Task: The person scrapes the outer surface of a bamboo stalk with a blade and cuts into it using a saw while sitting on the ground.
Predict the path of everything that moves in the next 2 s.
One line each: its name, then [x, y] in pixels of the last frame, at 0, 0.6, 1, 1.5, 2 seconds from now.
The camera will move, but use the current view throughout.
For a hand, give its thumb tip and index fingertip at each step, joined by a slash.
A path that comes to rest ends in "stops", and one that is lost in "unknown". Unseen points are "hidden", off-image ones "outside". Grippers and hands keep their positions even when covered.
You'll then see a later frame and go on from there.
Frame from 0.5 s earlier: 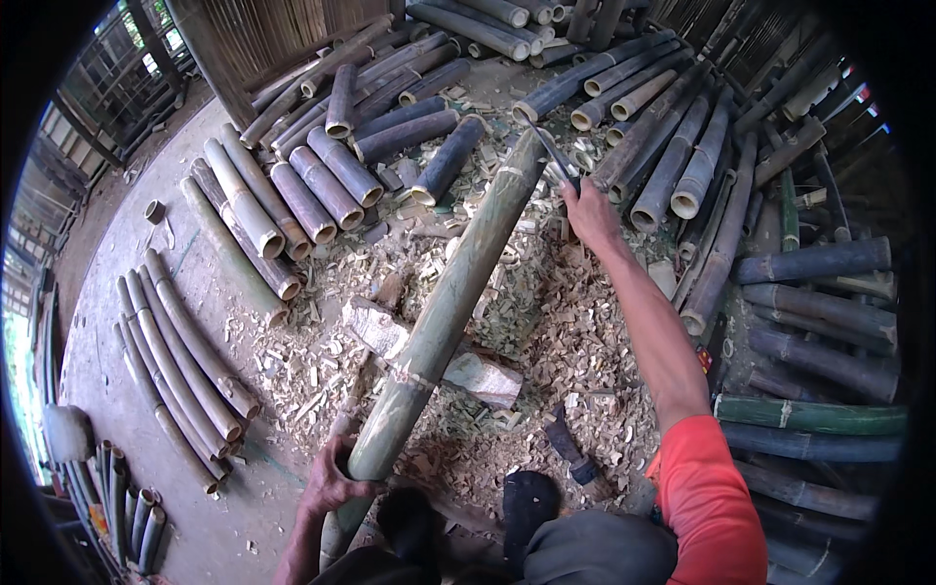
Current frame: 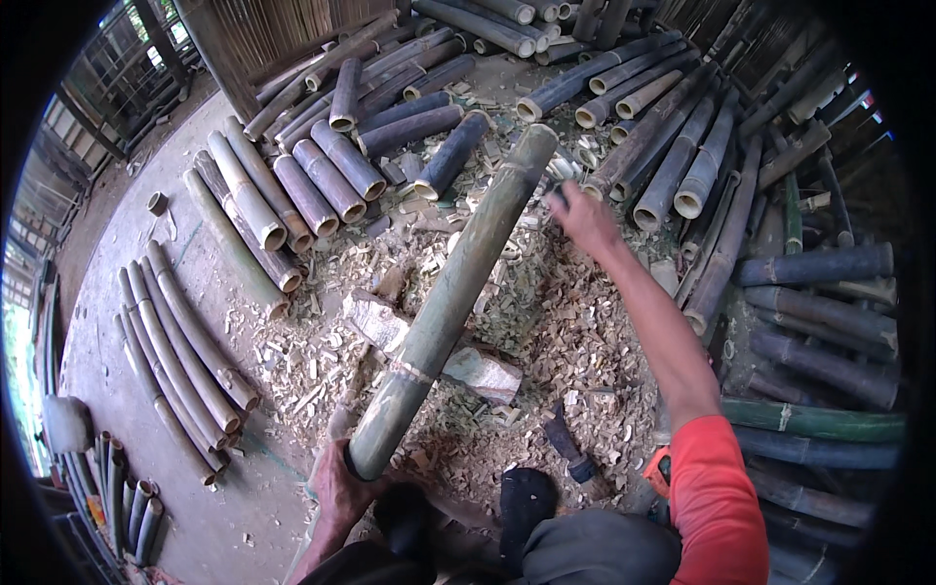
dark-handled metal blade: [553, 186] [555, 156] [498, 202] [508, 205] [539, 186]
left hand: [386, 476]/[352, 444] [380, 482]/[358, 444] [366, 486]/[366, 452] [376, 481]/[356, 444] [380, 487]/[356, 448]

